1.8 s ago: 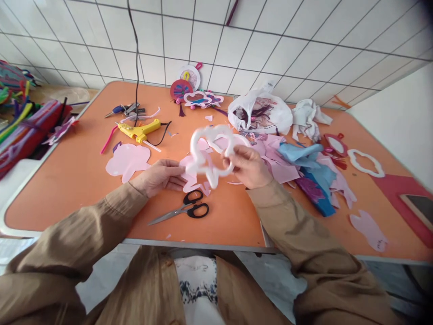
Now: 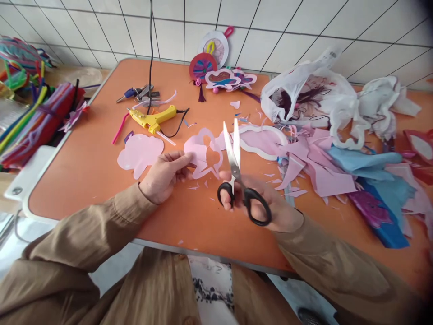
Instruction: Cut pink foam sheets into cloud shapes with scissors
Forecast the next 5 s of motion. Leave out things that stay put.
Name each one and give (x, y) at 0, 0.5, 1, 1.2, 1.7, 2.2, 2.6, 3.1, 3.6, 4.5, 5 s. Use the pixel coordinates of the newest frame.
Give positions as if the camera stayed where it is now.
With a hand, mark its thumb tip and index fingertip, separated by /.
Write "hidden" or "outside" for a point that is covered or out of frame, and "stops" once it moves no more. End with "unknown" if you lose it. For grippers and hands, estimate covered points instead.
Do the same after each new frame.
black-handled scissors: (236, 174) (235, 184) (232, 193) (235, 192) (229, 189) (227, 190) stops
pink foam piece with trailing strip: (201, 154) (200, 151) (211, 163) (210, 164) (213, 166) (214, 168) (213, 169) (213, 168) stops
left hand: (202, 153)/(192, 164) (202, 151)/(191, 166) (215, 161)/(199, 179) (215, 160)/(199, 178) (218, 174)/(207, 183) (215, 177)/(209, 188) (214, 178)/(208, 188) (214, 177)/(207, 188) (214, 176)/(204, 185) stops
right hand: (253, 210)/(215, 181) (227, 202)/(228, 197) (224, 209)/(222, 202) (227, 208)/(221, 200) (225, 206)/(220, 198) (230, 209)/(214, 198) (227, 208)/(212, 198) (223, 209)/(214, 200) (230, 208)/(215, 199) (224, 210)/(212, 199) (218, 214)/(216, 202)

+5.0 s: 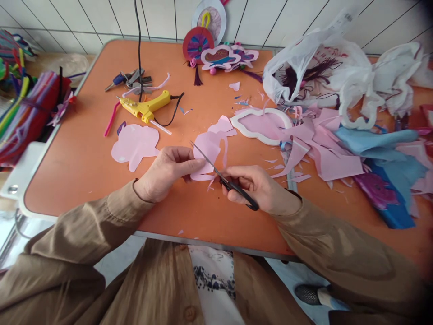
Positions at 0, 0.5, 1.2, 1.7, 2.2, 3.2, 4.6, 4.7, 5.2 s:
left hand: (209, 162)/(200, 173) (206, 160)/(195, 170) (207, 160)/(197, 171) (205, 156)/(196, 165) (204, 157)/(195, 167) (204, 158)/(196, 168) (207, 155)/(193, 167) (207, 158)/(195, 169) (206, 165)/(197, 171)
right hand: (216, 203)/(214, 191) (216, 202)/(214, 189) (217, 199)/(215, 188) (215, 200)/(219, 191) (217, 198)/(215, 188) (218, 200)/(217, 191) (222, 202)/(215, 191) (223, 201)/(214, 190) (226, 203)/(216, 193)

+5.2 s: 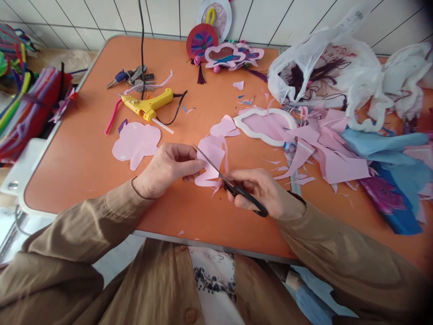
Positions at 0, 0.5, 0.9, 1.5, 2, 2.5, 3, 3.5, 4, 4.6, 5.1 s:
left hand: (209, 165)/(199, 171) (209, 164)/(200, 172) (209, 164)/(199, 172) (210, 164)/(201, 173) (208, 161)/(200, 171) (208, 160)/(198, 171) (207, 160)/(198, 171) (210, 161)/(201, 171) (206, 157)/(198, 167) stops
right hand: (229, 204)/(218, 194) (226, 201)/(217, 192) (227, 198)/(219, 191) (224, 202)/(217, 191) (221, 204)/(218, 194) (224, 202)/(216, 192) (224, 199)/(214, 190) (222, 197)/(215, 190) (219, 203)/(217, 194) (219, 201)/(212, 191) (226, 200)/(214, 191)

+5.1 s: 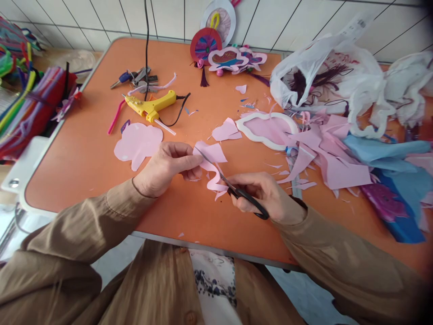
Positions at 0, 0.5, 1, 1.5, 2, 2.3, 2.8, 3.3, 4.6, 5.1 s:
right hand: (227, 203)/(215, 194) (226, 201)/(216, 195) (227, 211)/(220, 199) (227, 205)/(228, 199) (226, 206)/(228, 198) (227, 207)/(226, 199) (225, 207)/(224, 199) stops

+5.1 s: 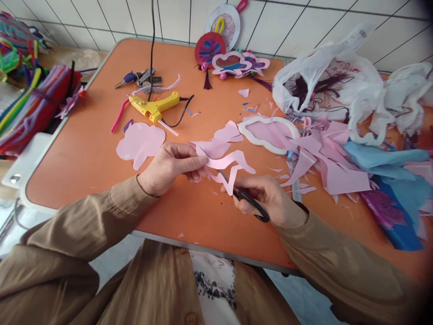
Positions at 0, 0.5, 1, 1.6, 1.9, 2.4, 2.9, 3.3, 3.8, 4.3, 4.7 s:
black-handled scissors: (231, 188) (230, 187) (229, 190) (237, 185) (249, 169) (251, 157) (236, 175) (242, 174) (248, 168) (261, 178) (257, 196)
pink foam piece with trailing strip: (214, 155) (214, 156) (213, 158) (208, 148) (185, 141) (200, 174) (217, 194) (220, 196) (219, 187) (210, 175) (207, 170)
left hand: (214, 160)/(203, 171) (214, 159)/(204, 170) (210, 159)/(201, 168) (195, 148)/(187, 154) (176, 138)/(165, 144) (191, 166)/(190, 167) (210, 201)/(204, 195) (210, 197)/(207, 197) (219, 182)/(216, 182) (212, 168)/(206, 172) (207, 157)/(200, 165)
right hand: (228, 211)/(223, 200) (229, 210)/(222, 199) (224, 216)/(224, 202) (230, 197)/(230, 190) (242, 176)/(244, 164) (238, 175)/(237, 157) (229, 199)/(225, 170) (220, 193)/(227, 162) (221, 184)/(229, 161) (255, 199)/(247, 172) (261, 217)/(244, 196)

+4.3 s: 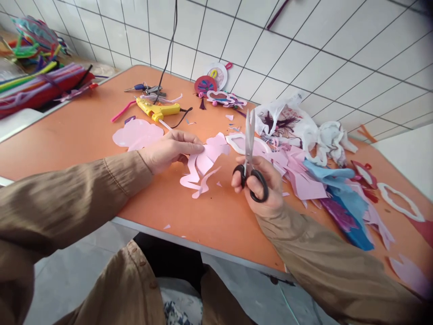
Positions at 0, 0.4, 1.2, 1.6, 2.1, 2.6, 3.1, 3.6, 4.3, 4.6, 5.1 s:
black-handled scissors: (248, 162) (244, 185) (240, 185) (239, 185) (240, 182) (239, 182) (238, 185) stops
pink foam piece with trailing strip: (205, 161) (203, 157) (203, 154) (210, 161) (212, 161) (214, 162) (215, 167) stops
left hand: (207, 154)/(201, 157) (204, 146)/(197, 151) (205, 143)/(198, 152) (213, 154)/(207, 161) (210, 165)/(214, 156) (207, 159)/(203, 163) (209, 163)/(200, 170) (209, 164)/(199, 170) stops
right hand: (244, 177)/(237, 162) (249, 200)/(232, 190) (249, 196)/(232, 191) (246, 196)/(229, 191) (248, 193)/(230, 188) (248, 194)/(229, 188) (246, 198)/(229, 191) (243, 199)/(228, 193) stops

